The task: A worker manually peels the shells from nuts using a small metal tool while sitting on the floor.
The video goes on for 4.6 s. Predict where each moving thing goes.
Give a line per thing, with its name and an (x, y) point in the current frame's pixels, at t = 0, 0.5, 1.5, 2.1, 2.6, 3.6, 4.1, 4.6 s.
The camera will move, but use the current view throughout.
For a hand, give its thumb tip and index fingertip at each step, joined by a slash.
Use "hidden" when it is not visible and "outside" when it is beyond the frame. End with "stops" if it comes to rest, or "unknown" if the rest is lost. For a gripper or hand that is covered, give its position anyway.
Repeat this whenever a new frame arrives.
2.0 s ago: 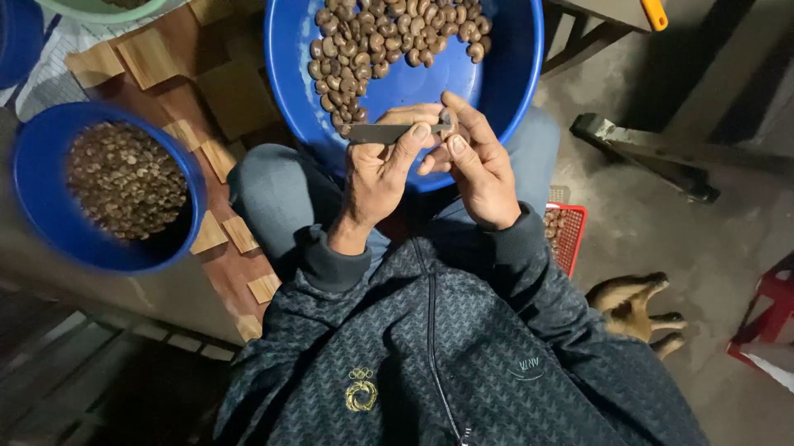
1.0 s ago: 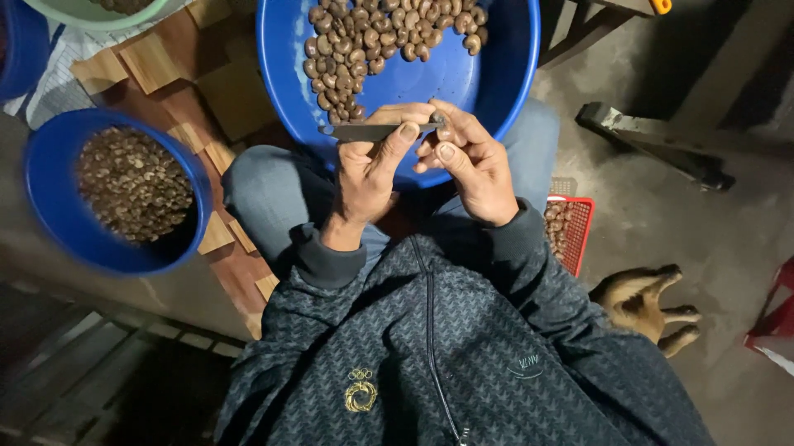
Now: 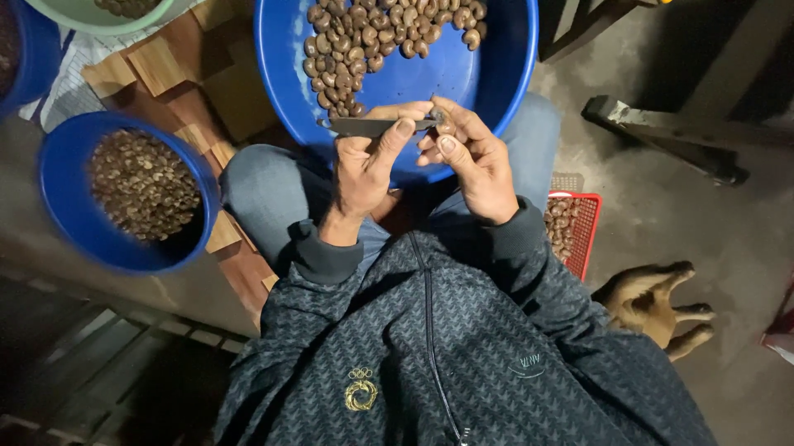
small metal peeling knife: (376, 126) (386, 138) (385, 139) (385, 139) (387, 134) (400, 141) (396, 141) (393, 141)
left hand: (409, 125)/(420, 120) (424, 138)/(434, 129) (426, 136)/(433, 125) (423, 134)/(433, 127) (424, 138)/(438, 127) stops
right hand: (444, 138)/(439, 101) (449, 142)/(448, 103) (448, 149)/(448, 107) (441, 149)/(447, 105) (446, 140)/(453, 95) stops

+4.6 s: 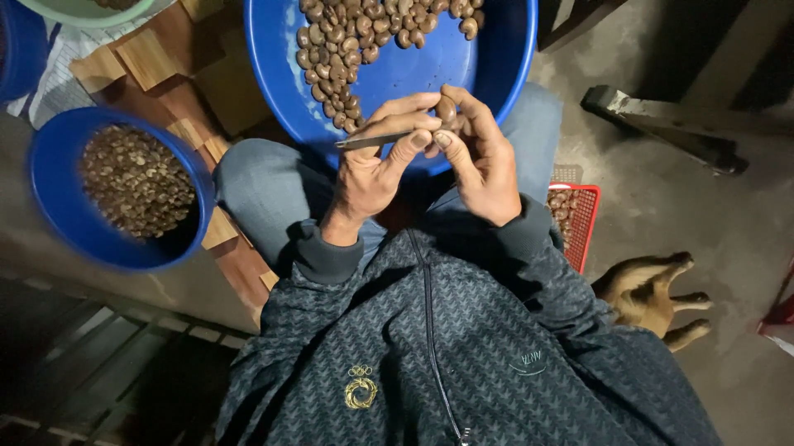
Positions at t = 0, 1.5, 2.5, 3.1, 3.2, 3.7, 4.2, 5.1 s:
small metal peeling knife: (387, 138) (379, 137) (382, 135) (376, 133) (382, 134) (379, 132) (392, 142) (293, 108)
left hand: (422, 134)/(434, 121) (423, 131)/(433, 121) (422, 128)/(432, 116) (420, 129)/(430, 119) (424, 131)/(435, 121) (420, 130)/(428, 121) (433, 138)/(440, 125) (327, 97)/(333, 77)
right hand: (442, 134)/(447, 89) (442, 136)/(449, 89) (436, 133)/(439, 100) (450, 134)/(455, 106) (449, 133)/(457, 108) (450, 132)/(459, 108) (437, 139)/(455, 104) (587, 189)/(594, 193)

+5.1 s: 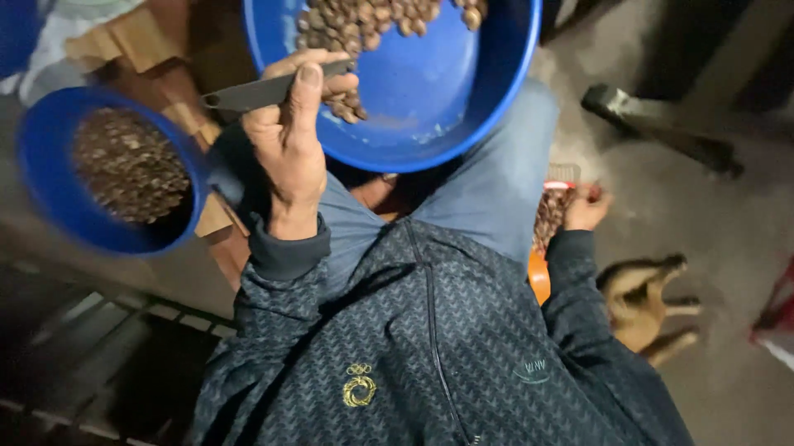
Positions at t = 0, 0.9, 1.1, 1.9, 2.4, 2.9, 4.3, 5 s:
small metal peeling knife: (275, 88) (293, 97) (303, 92) (332, 99) (324, 106) (336, 115) (328, 115) (339, 120)
brown cashew nut: hidden hidden hidden (405, 74) (403, 85) (400, 93) (400, 101) (403, 102)
left hand: (312, 77)/(319, 55) (332, 68)/(334, 48) (341, 67)/(346, 46) (366, 88)/(379, 74) (358, 95)/(376, 78) (373, 109)/(386, 92) (369, 102)/(380, 89) (383, 109)/(388, 95)
right hand: (585, 184)/(592, 188) (375, 80)/(372, 68) (380, 87)/(378, 73) (408, 85)/(408, 56) (409, 105)/(408, 66) (401, 116)/(402, 70) (402, 122)/(401, 79) (399, 124)/(414, 82)

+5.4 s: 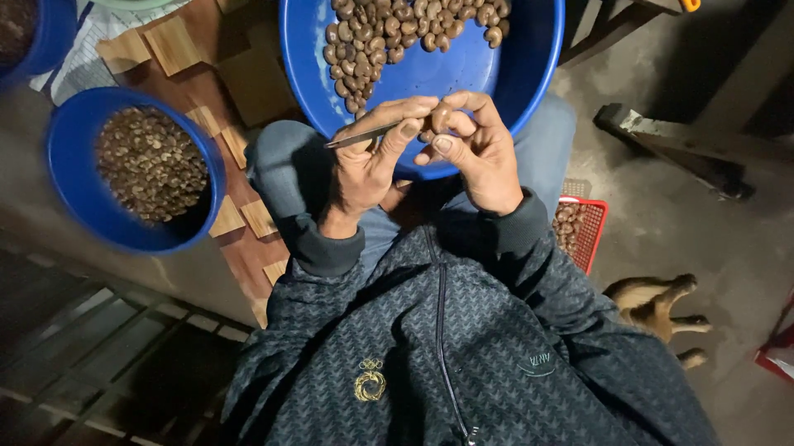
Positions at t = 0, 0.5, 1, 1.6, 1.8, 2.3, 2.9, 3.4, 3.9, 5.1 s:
left hand: (419, 123)/(426, 109) (412, 125)/(423, 116) (416, 127)/(426, 118) (419, 125)/(427, 112) (423, 124)/(432, 115) (428, 125)/(436, 115) (419, 123)/(429, 112) (421, 128)/(430, 117) (420, 131)/(424, 112) (428, 138)/(435, 124)
right hand: (442, 135)/(452, 98) (441, 132)/(454, 95) (449, 136)/(449, 96) (432, 143)/(438, 107) (435, 142)/(439, 106) (431, 139)/(435, 94) stops

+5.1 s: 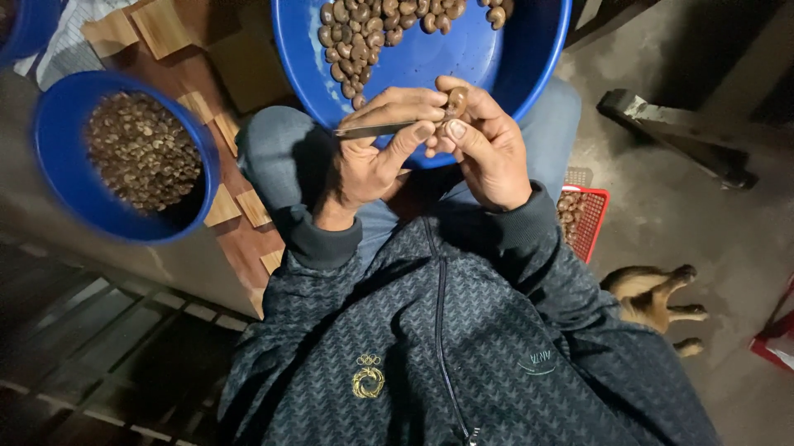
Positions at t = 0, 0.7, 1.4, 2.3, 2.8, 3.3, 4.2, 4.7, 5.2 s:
small metal peeling knife: (388, 128) (380, 124) (383, 123) (371, 118) (388, 126) (388, 126) (381, 121) (373, 121) (372, 115)
left hand: (430, 129)/(438, 113) (427, 129)/(429, 111) (428, 126)/(433, 109) (418, 116)/(424, 100) (434, 126)/(438, 102) (433, 126)/(436, 105) (428, 124)/(435, 106) (418, 127)/(428, 110) (411, 117)/(422, 102)
right hand: (449, 127)/(443, 80) (449, 129)/(441, 89) (439, 127)/(447, 80) (437, 129)/(440, 86) (441, 128)/(447, 90) (440, 123)/(451, 85) (439, 123)/(447, 104) (441, 123)/(443, 94) (460, 117)/(448, 90)

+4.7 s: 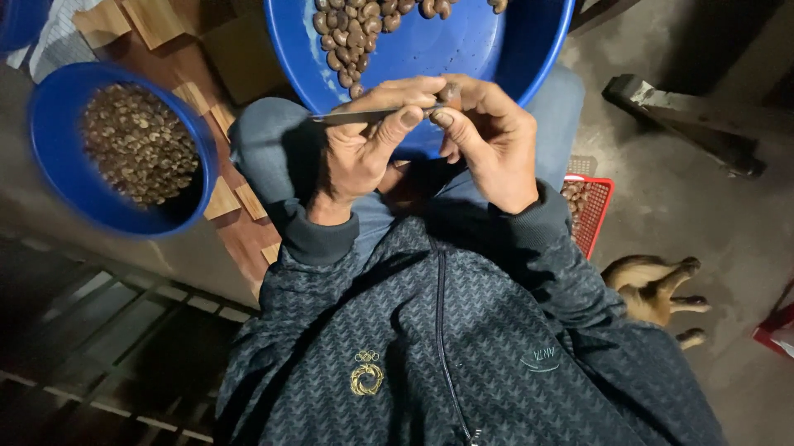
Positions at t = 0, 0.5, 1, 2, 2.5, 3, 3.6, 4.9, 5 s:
small metal peeling knife: (370, 115) (368, 109) (337, 99) (342, 80) (361, 80) (357, 86) (357, 82) (366, 91) (363, 91)
brown cashew nut: (449, 97) (450, 98) (618, 104) hidden hidden hidden hidden hidden hidden
left hand: (416, 120)/(426, 103) (409, 111)/(420, 95) (377, 89)/(392, 75) (372, 73)/(384, 50) (385, 76)/(400, 66) (388, 80)/(402, 70) (386, 77)/(402, 66) (407, 87)/(416, 67) (406, 89)/(415, 68)
right hand: (440, 116)/(442, 86) (460, 110)/(447, 81) (614, 124)/(626, 106) (432, 84)/(431, 62) (424, 107)/(428, 112) (416, 100)/(417, 86) (425, 82)/(429, 73) (443, 91)/(442, 42) (441, 93)/(440, 49)

